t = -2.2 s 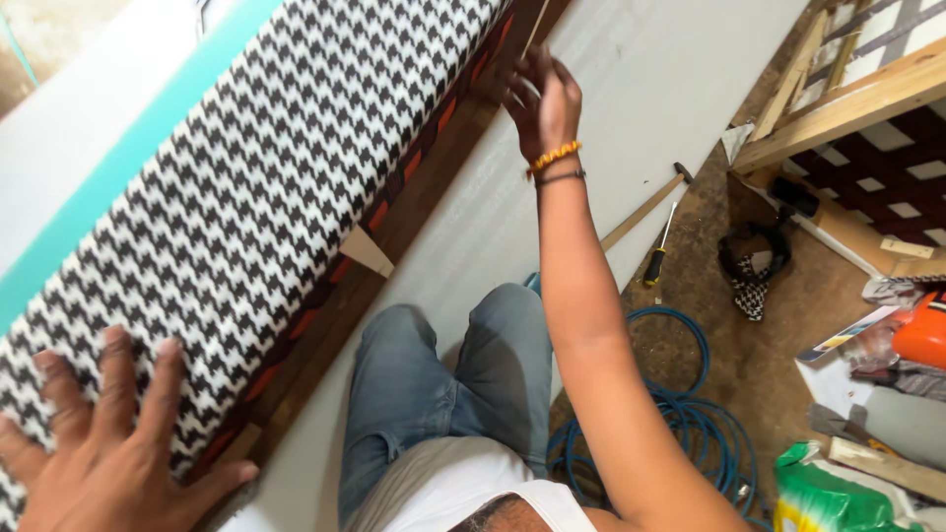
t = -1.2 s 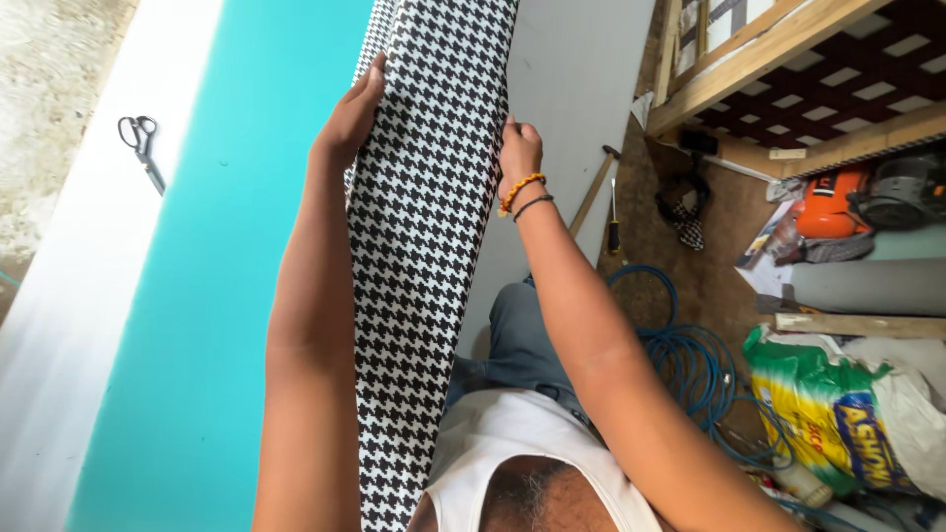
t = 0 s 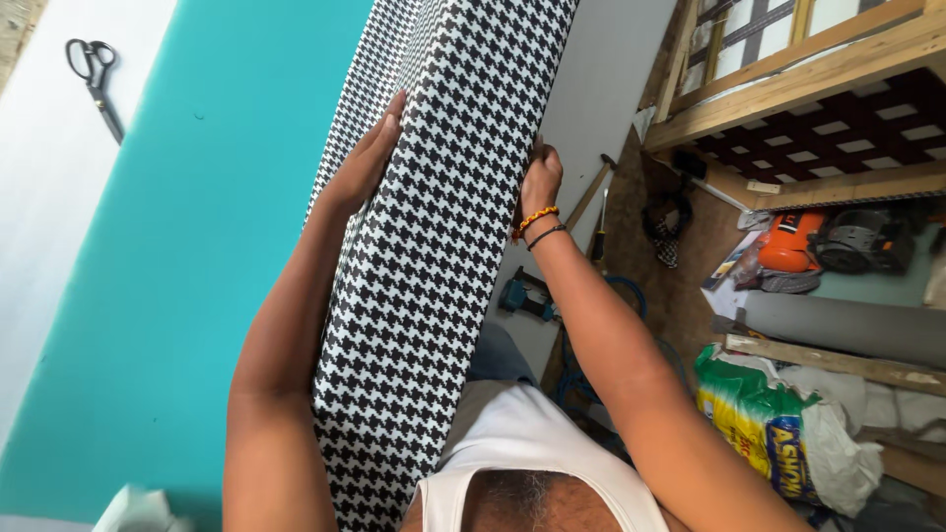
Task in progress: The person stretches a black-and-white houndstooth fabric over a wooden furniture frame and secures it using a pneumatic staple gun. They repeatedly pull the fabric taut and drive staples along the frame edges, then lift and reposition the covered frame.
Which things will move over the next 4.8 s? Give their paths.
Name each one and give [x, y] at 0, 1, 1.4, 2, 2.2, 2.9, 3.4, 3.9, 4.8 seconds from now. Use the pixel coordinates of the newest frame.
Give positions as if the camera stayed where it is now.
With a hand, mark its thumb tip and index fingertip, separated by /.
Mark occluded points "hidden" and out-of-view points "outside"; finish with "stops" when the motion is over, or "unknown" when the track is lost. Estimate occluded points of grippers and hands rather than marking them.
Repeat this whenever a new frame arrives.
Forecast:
houndstooth-upholstered wooden frame: [440, 214] [429, 177] [394, 215] [386, 198] [377, 210] [387, 232] [398, 251] [426, 127] [437, 43]
houndstooth fabric cover: hidden outside outside outside outside outside outside hidden [318, 429]
left hand: [401, 105]/[407, 75] [444, 84]/[434, 56] [496, 141]/[456, 92] [493, 150]/[457, 99] [485, 228]/[460, 181] [423, 337]/[375, 306] [438, 338]/[391, 309] [367, 384]/[378, 363] [356, 60]/[342, 25]
right hand: [539, 120]/[523, 127] [495, 125]/[490, 124] [500, 117]/[473, 98] [499, 109]/[477, 106] [488, 106]/[477, 107] [490, 97]/[477, 100] [366, 157]/[347, 34] [237, 283]/[231, 266] outside

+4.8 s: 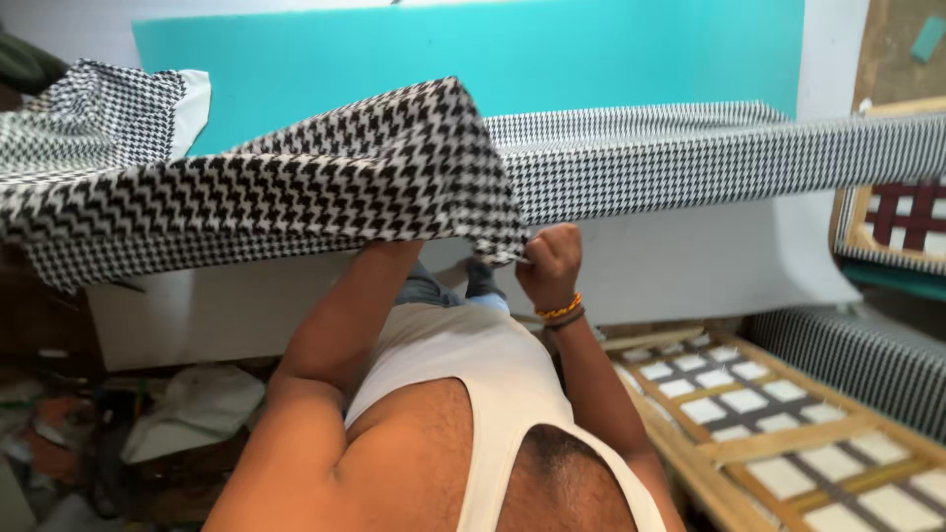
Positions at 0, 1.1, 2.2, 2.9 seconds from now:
houndstooth fabric cover: [281, 180] [456, 137] [474, 158] [629, 161]
left hand: [416, 140]/[431, 129] [558, 86]/[576, 70] [637, 101]/[659, 73] [725, 93]/[755, 57]
right hand: [529, 250]/[537, 256] [688, 199]/[704, 198] [614, 134]/[599, 114] [853, 152]/[822, 131]

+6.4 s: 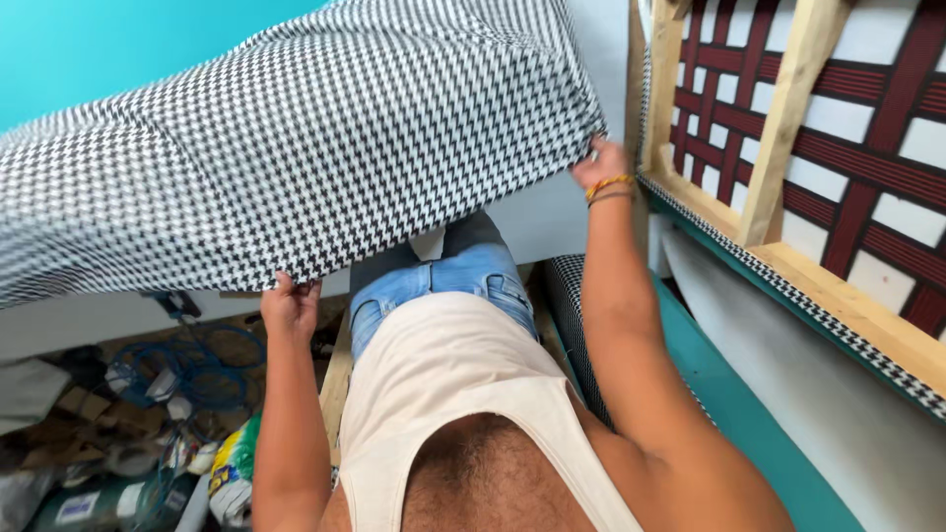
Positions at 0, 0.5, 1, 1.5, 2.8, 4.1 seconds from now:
houndstooth fabric cover: [318, 163] [304, 155] [353, 96] [401, 87] [390, 95] [274, 182]
left hand: [272, 250]/[280, 236] [464, 50]/[449, 56] [567, 85]/[559, 83] [553, 85]/[549, 85] [557, 45]/[546, 38] [450, 156]/[411, 117]
right hand: [588, 121]/[580, 107] [571, 161]/[569, 151] [558, 187]/[558, 183] [555, 195]/[553, 195] [560, 212]/[556, 208] [566, 91]/[596, 59]

